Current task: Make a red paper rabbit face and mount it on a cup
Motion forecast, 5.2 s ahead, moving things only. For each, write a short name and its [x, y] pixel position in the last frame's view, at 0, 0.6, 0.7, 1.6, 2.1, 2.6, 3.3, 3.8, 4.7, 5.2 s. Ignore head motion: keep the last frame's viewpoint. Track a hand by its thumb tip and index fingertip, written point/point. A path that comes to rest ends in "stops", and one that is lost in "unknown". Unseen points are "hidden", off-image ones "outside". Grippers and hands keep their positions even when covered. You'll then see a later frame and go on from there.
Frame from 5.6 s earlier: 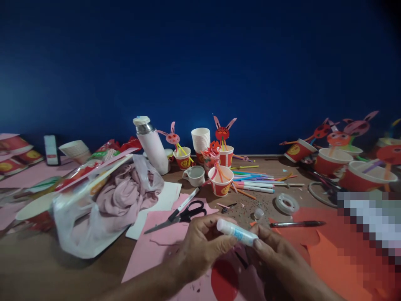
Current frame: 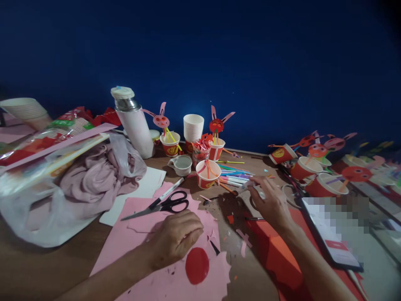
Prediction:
pink and black paper ear: [214, 246] [214, 246] [214, 246] [214, 246] [214, 246] [214, 246] [216, 249] [215, 236] [213, 248] [220, 229]
left hand: [198, 228]/[204, 233] [196, 229]/[198, 236] [196, 231]/[199, 238] [198, 264]/[193, 264] [194, 288]/[187, 291] [189, 275]/[182, 281] [192, 284]/[192, 271] [194, 275]/[191, 273] [192, 272]/[189, 276] [192, 244]/[191, 260]
right hand: [250, 185]/[246, 180] [248, 191]/[249, 180] [238, 211]/[234, 205] [232, 225]/[228, 228] [227, 226]/[223, 231] [215, 234]/[214, 235] [216, 237]/[211, 233] [217, 233]/[218, 237] [210, 248]/[214, 246] [219, 227]/[223, 234]

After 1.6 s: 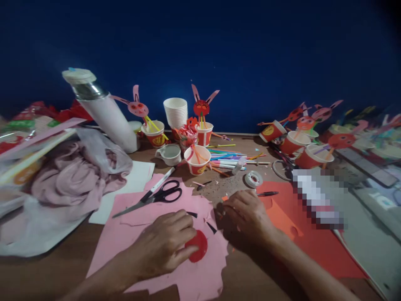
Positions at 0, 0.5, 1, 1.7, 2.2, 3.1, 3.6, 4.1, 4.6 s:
round red paper rabbit face: [197, 246] [197, 246] [197, 246] [198, 245] [198, 242] [197, 243] [196, 243] [202, 227] [219, 198]
pink and black paper ear: [211, 227] [211, 227] [211, 227] [214, 229] [211, 218] [210, 229] [215, 210] [220, 201] [236, 186]
left hand: [196, 246]/[191, 246] [193, 267]/[188, 271] [188, 257]/[182, 263] [193, 264]/[191, 252] [193, 256]/[190, 254] [189, 254]/[188, 257] [186, 229]/[188, 243] [200, 222]/[193, 224] [220, 197]/[213, 194]
right hand: [226, 206]/[223, 209] [222, 207]/[218, 212] [211, 216]/[210, 217] [212, 219]/[207, 216] [213, 214]/[213, 218] [208, 229]/[211, 227] [213, 209]/[218, 215] [218, 195]/[222, 205] [236, 181]/[236, 190]

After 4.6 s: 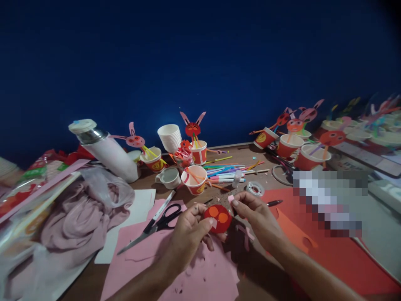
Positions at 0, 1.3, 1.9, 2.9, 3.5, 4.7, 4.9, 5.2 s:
round red paper rabbit face: [217, 219] [215, 225] [219, 233] [219, 233] [219, 233] [218, 238] stops
pink and black paper ear: [232, 204] [230, 203] [230, 208] [229, 211] [227, 211] [222, 213] stops
left hand: [217, 218]/[212, 215] [223, 222]/[214, 216] [224, 227]/[216, 228] [226, 227]/[218, 227] [225, 228]/[216, 228] [218, 226]/[216, 228] stops
right hand: [231, 199]/[234, 208] [230, 205]/[232, 201] [227, 211]/[229, 211] [226, 215]/[230, 215] [224, 218]/[228, 215] [222, 223]/[222, 211] stops

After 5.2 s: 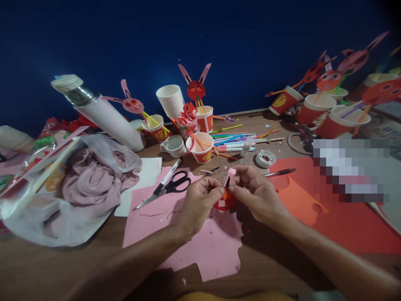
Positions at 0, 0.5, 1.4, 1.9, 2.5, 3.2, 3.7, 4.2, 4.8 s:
round red paper rabbit face: [225, 199] [227, 200] [228, 192] [233, 192] [228, 205] [229, 198] [228, 216] [224, 217] [222, 208]
pink and black paper ear: [229, 178] [229, 178] [237, 170] [239, 169] [229, 182] [235, 177] [226, 191] [222, 194] [227, 188]
pink and black paper ear: hidden hidden [204, 201] [204, 201] [204, 201] [204, 201] [208, 197] stops
left hand: [224, 188]/[221, 190] [226, 189]/[223, 191] [203, 170]/[206, 169] [195, 177]/[202, 182] [183, 170]/[185, 178] [194, 202]/[197, 201] [196, 205]/[200, 207] [205, 205]/[210, 200] [210, 194]/[209, 194]
right hand: [230, 185]/[230, 173] [229, 184]/[231, 172] [234, 178]/[235, 166] [235, 179]/[234, 169] [228, 190]/[225, 180] [230, 186]/[228, 175] [225, 203]/[214, 192] [224, 205]/[222, 206] [224, 196]/[220, 197]

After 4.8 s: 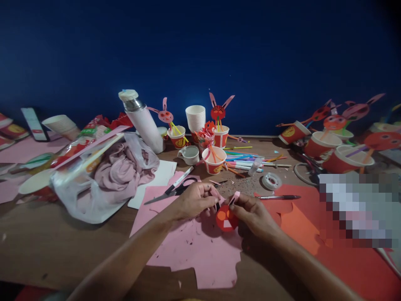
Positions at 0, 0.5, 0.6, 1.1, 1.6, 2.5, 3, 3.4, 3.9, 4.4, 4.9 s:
pink and black paper ear: [234, 200] [236, 198] [236, 197] [234, 196] [234, 195] [233, 195] [235, 197] [237, 198] [244, 198] stops
pink and black paper ear: [218, 203] [218, 195] [218, 195] [218, 194] [218, 193] [219, 193] [220, 194] [222, 196] [224, 195] [227, 193] [227, 192]
left hand: [218, 201]/[217, 201] [219, 197]/[219, 195] [220, 197]/[220, 195] [221, 200]/[220, 195] [219, 204]/[222, 195] [219, 204]/[223, 195] [222, 204]/[224, 197] [224, 205]/[226, 197] [223, 203]/[229, 192] [230, 202]/[229, 203] [228, 205]/[227, 211]
right hand: [230, 207]/[226, 207] [230, 202]/[228, 205] [230, 201]/[228, 204] [231, 203]/[228, 201] [231, 203]/[229, 199] [230, 202]/[229, 197] [226, 204]/[226, 206] [227, 206]/[227, 207] [234, 204]/[233, 208] stops

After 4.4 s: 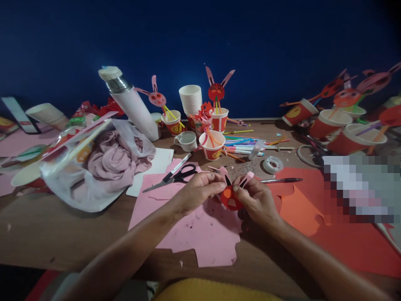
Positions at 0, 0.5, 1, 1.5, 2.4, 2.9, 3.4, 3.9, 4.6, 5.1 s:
round red paper rabbit face: [231, 198] [230, 199] [231, 198] [231, 198] [232, 200] [231, 200] [233, 198] [233, 199] [228, 191] [225, 185]
pink and black paper ear: [246, 180] [245, 180] [244, 180] [244, 180] [242, 180] [242, 181] [244, 179] [243, 179] [237, 172] [231, 166]
pink and black paper ear: [226, 177] [225, 177] [225, 178] [225, 179] [224, 178] [224, 179] [227, 177] [226, 177] [219, 173] [215, 168]
left hand: [229, 187]/[227, 188] [227, 190]/[225, 196] [227, 189]/[227, 196] [226, 189]/[227, 197] [229, 188]/[225, 192] [229, 189]/[225, 194] [227, 184]/[226, 190] [229, 190]/[227, 190] [223, 181]/[219, 185] [220, 177]/[217, 182]
right hand: [233, 187]/[232, 190] [232, 186]/[231, 191] [232, 185]/[231, 188] [230, 186]/[232, 190] [229, 187]/[230, 193] [231, 185]/[230, 189] [233, 183]/[231, 187] [231, 184]/[231, 189] [231, 182]/[226, 173] [231, 181]/[232, 188]

